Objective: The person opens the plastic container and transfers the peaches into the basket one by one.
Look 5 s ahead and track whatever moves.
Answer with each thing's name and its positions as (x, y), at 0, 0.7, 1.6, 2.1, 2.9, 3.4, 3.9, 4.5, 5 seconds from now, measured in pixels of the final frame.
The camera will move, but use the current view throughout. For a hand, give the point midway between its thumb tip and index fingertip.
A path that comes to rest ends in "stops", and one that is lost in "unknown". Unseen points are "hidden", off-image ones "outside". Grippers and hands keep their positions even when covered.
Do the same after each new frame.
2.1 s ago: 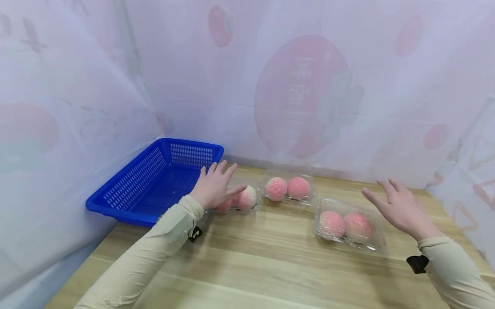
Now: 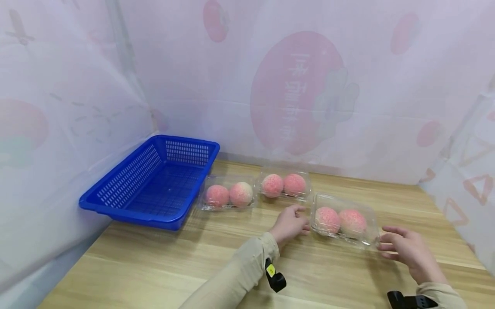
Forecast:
clear plastic clamshell container: (345, 221) (346, 223) (333, 225) (307, 228) (293, 232) stops
pink peach: (327, 221) (328, 223) (316, 227) (290, 231) (276, 235) stops
pink and yellow peach: (353, 223) (353, 225) (343, 225) (317, 227) (303, 232) stops
left hand: (301, 214) (307, 220) (294, 225) (270, 229) (254, 232) (271, 227) (286, 235) stops
right hand: (374, 232) (370, 237) (358, 235) (332, 237) (320, 243) (314, 239) (308, 238) stops

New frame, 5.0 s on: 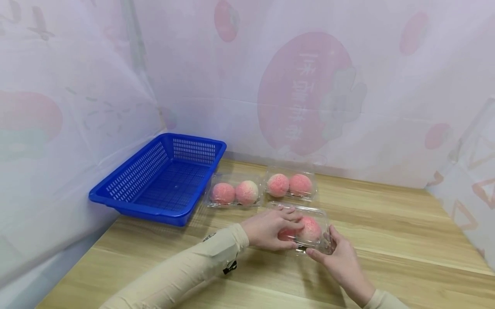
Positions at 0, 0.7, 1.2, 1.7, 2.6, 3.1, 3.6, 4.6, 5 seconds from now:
left hand: (294, 234) (296, 233) (297, 231) (297, 229) (298, 216) (295, 216) (298, 213) (304, 192) (300, 174)
right hand: (311, 237) (312, 235) (314, 237) (315, 238) (312, 239) (313, 239) (319, 239) (322, 241) (323, 242)

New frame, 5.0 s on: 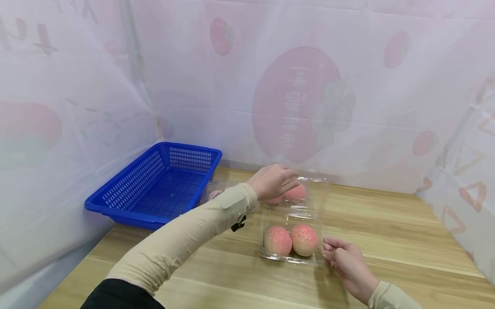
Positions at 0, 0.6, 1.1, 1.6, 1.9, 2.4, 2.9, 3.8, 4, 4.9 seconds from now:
left hand: (293, 180) (277, 204) (275, 224) (281, 235) (273, 245) (275, 246) (276, 246) (279, 245) (279, 245) (279, 238)

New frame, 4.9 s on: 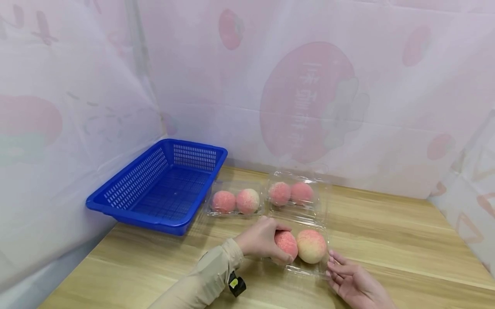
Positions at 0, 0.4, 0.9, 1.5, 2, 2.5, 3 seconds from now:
pink peach: (284, 246) (286, 241) (288, 233) (286, 228) (287, 226) (277, 214) (226, 190)
left hand: (286, 244) (287, 237) (289, 229) (287, 222) (287, 220) (276, 205) (224, 180)

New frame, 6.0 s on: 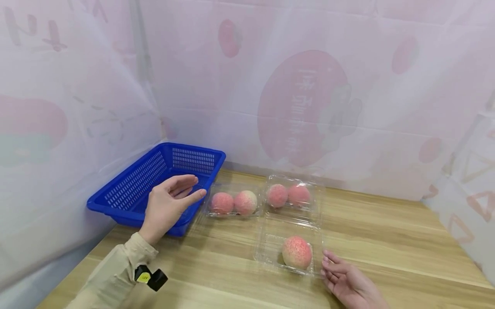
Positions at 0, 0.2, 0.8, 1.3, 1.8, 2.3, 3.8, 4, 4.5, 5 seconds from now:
left hand: (194, 186) (206, 190) (244, 207) (265, 217) (277, 226) (289, 233) (292, 246) stops

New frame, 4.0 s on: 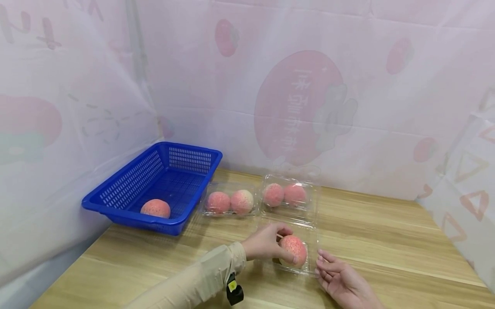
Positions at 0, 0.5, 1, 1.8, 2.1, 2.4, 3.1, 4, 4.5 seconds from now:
pink and yellow peach: (292, 251) (293, 252) (292, 252) (293, 252) (293, 252) (293, 252) (293, 250) (295, 243) (294, 241)

